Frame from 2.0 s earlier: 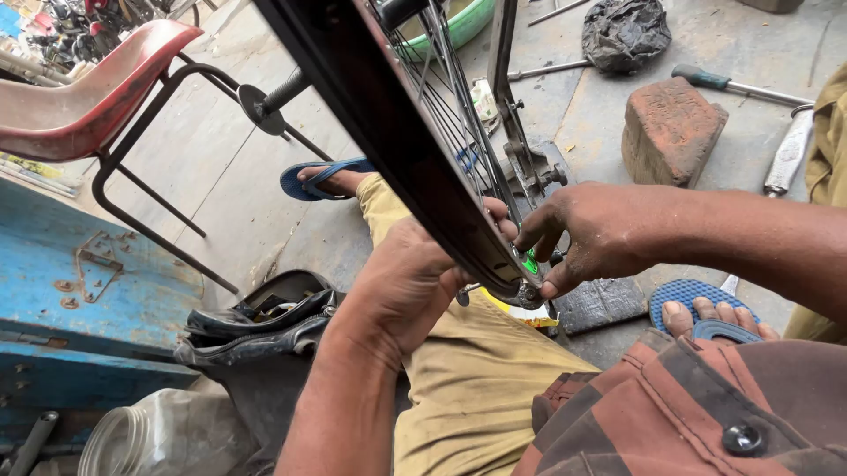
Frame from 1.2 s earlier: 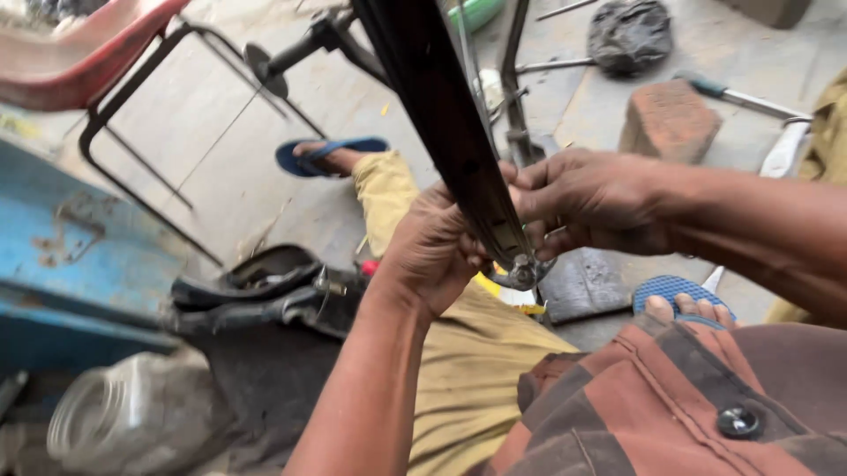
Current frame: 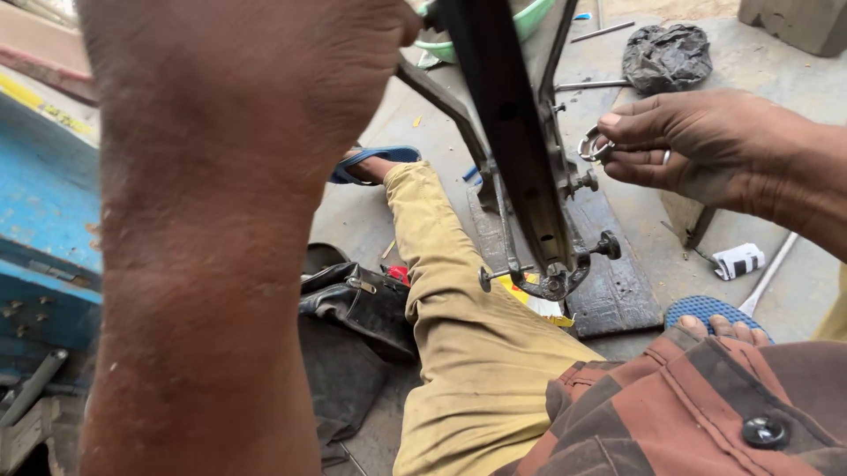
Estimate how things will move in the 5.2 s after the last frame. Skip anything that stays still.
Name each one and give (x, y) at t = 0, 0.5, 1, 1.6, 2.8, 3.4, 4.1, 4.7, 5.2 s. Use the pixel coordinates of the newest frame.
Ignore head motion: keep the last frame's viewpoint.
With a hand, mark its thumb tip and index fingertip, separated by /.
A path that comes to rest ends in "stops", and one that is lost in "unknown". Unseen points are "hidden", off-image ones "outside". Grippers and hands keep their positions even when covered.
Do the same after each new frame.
black spoked bicycle wheel: (513, 132) (518, 104) (521, 131) (526, 119) (517, 124) (514, 111) (438, 112) (447, 125) (446, 130)
round metal spoke wrench: (596, 145) (595, 141) (600, 140) (603, 141) (600, 139) (603, 138) (583, 165) (544, 221) (533, 232)
left hand: outside (517, 134)/(503, 173) (484, 257)/(468, 264) outside/(405, 74) (550, 243)/(515, 233) (519, 203)/(516, 198) (514, 142)/(520, 153) (510, 183)/(529, 197) (538, 220)/(532, 218)
right hand: (608, 120)/(603, 129) (610, 112)/(605, 121) (614, 112)/(611, 124) (616, 114)/(613, 123) (616, 114)/(614, 122) (614, 111)/(607, 122) (595, 140)/(591, 140) (547, 206)/(539, 213) (540, 219)/(552, 215)

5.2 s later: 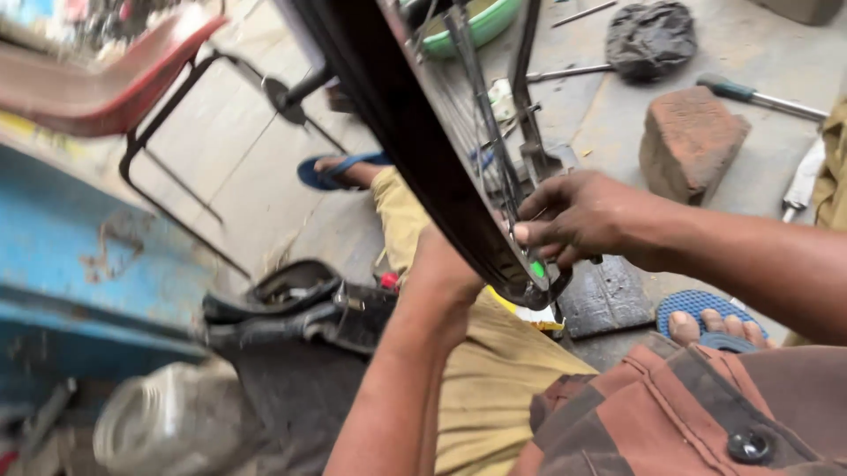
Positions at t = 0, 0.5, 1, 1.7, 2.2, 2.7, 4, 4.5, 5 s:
black spoked bicycle wheel: (417, 139) (453, 128) (470, 133) (440, 137) (452, 134) (464, 134) (400, 107) (403, 116) (403, 125)
round metal spoke wrench: (513, 235) (531, 217) hidden hidden (527, 221) hidden (511, 227) stops
left hand: (514, 227)/(509, 224) (521, 219)/(518, 215) (527, 205)/(522, 213) (514, 221)/(504, 227) (529, 221)/(532, 209) (528, 220)/(517, 213) (500, 233)/(523, 199) (500, 206)/(507, 216) (503, 212)/(505, 219)
right hand: (519, 223)/(533, 217) (525, 231)/(516, 218) (538, 215)/(536, 217) (521, 218)/(517, 223) (545, 233)/(535, 219) (524, 219)/(534, 231) (547, 286)/(537, 258) (539, 274)/(519, 242) (514, 225)/(517, 235)

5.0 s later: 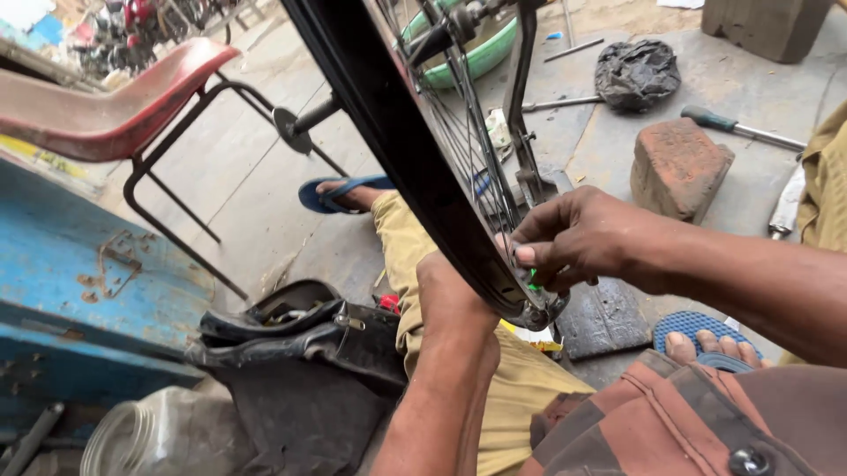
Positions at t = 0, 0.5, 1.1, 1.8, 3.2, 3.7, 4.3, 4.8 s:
black spoked bicycle wheel: (404, 159) (438, 155) (440, 160) (419, 157) (449, 170) (447, 173) (445, 171) (481, 170)
round metal spoke wrench: (511, 251) (525, 222) (521, 242) (523, 253) (526, 255) (527, 257) (523, 248) hidden
left hand: (501, 240)/(504, 247) (508, 219)/(503, 232) (515, 248)/(504, 254) (531, 240)/(527, 250) (507, 244)/(502, 240) (512, 255)/(508, 243) (508, 244)/(519, 230) (546, 241)/(514, 244)
right hand: (512, 253)/(515, 262) (523, 234)/(523, 231) (527, 245)/(518, 238) (519, 268)/(526, 266) (515, 260)/(524, 271) (519, 260)/(526, 271) (524, 261)/(517, 259) (537, 263)/(532, 269)

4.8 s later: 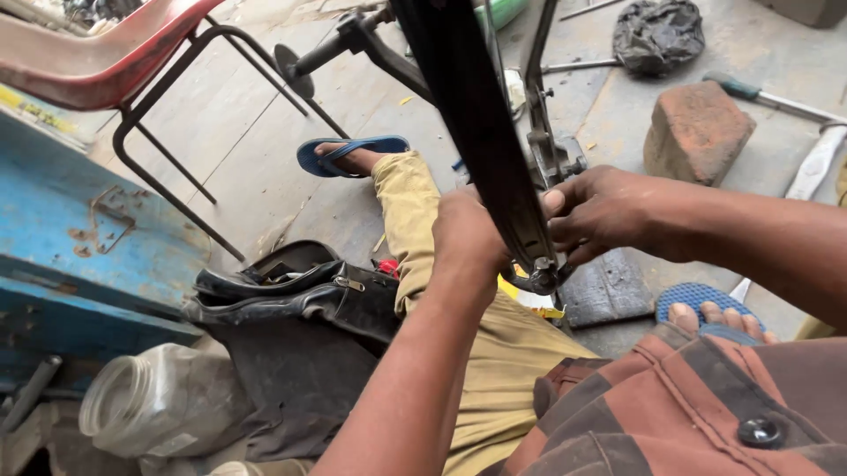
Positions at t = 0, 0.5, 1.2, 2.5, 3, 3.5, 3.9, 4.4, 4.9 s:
black spoked bicycle wheel: (479, 132) (444, 132) (441, 129) (427, 136) (445, 142) (463, 139) (483, 142) (484, 149) (470, 148)
round metal spoke wrench: hidden hidden hidden (511, 210) hidden hidden hidden (555, 135) (603, 85)
left hand: (547, 205)/(514, 210) (509, 199)/(492, 203) (478, 232)/(494, 212) (481, 228)/(522, 178) (528, 210)/(514, 217) (524, 216)/(522, 226) (380, 112)/(411, 129) (336, 55)/(362, 84) outside/(356, 46)
right hand: (537, 230)/(532, 237) (530, 244)/(524, 244) (541, 253)/(528, 239) (538, 252)/(528, 239) (536, 224)/(527, 220) (521, 222)/(516, 224) (522, 217)/(519, 220) (560, 150)/(552, 142) (602, 85)/(604, 88)

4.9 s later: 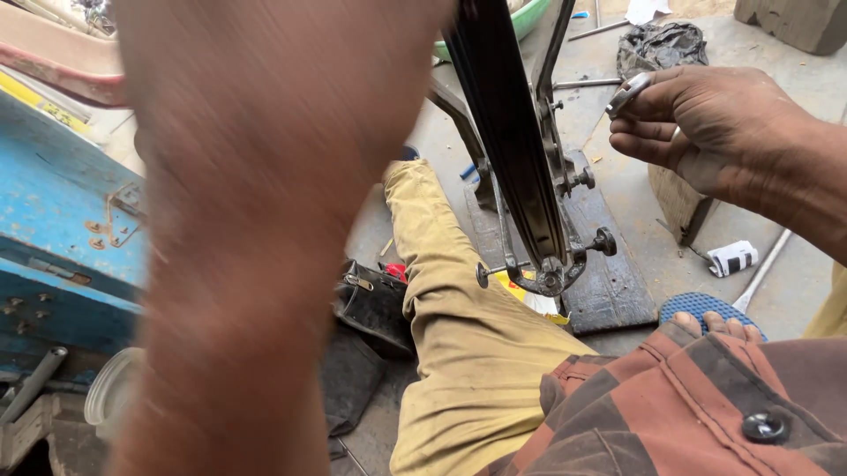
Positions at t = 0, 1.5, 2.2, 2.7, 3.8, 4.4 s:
black spoked bicycle wheel: (513, 132) (527, 130) (525, 122) (506, 124) (537, 123) (527, 119)
round metal spoke wrench: (627, 94) (639, 101) (629, 107) stops
left hand: outside/(415, 30) outside/(327, 19) outside/(431, 101) (553, 292)/(513, 266) outside/(435, 15) (483, 42)/(469, 163)
right hand: (627, 94)/(629, 97) (651, 99)/(657, 84) (641, 107)/(641, 94) (637, 107)/(637, 93) (635, 113)/(636, 96) (635, 114)/(635, 99)

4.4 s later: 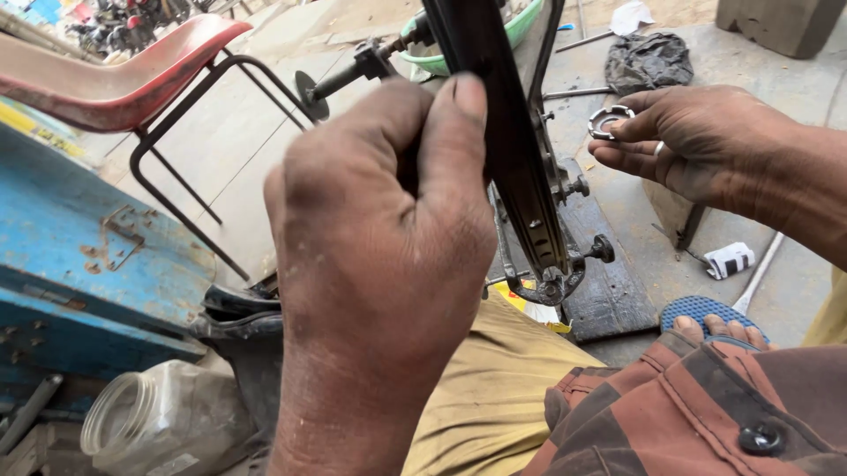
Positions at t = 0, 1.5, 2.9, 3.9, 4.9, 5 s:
black spoked bicycle wheel: (510, 139) (476, 146) (441, 138) (460, 130) (483, 144) (481, 144)
round metal spoke wrench: (611, 123) (542, 213) (548, 251) (540, 230) hidden hidden
left hand: (466, 70)/(457, 180) (488, 169)/(510, 185) (495, 204)/(499, 205) (519, 222)/(540, 199) (524, 227)/(530, 204) (523, 229)/(531, 210)
right hand: (619, 125)/(619, 109) (534, 219)/(531, 216) (549, 259)/(551, 260) (550, 259)/(548, 256) (563, 298)/(543, 256) (564, 298)/(548, 250)

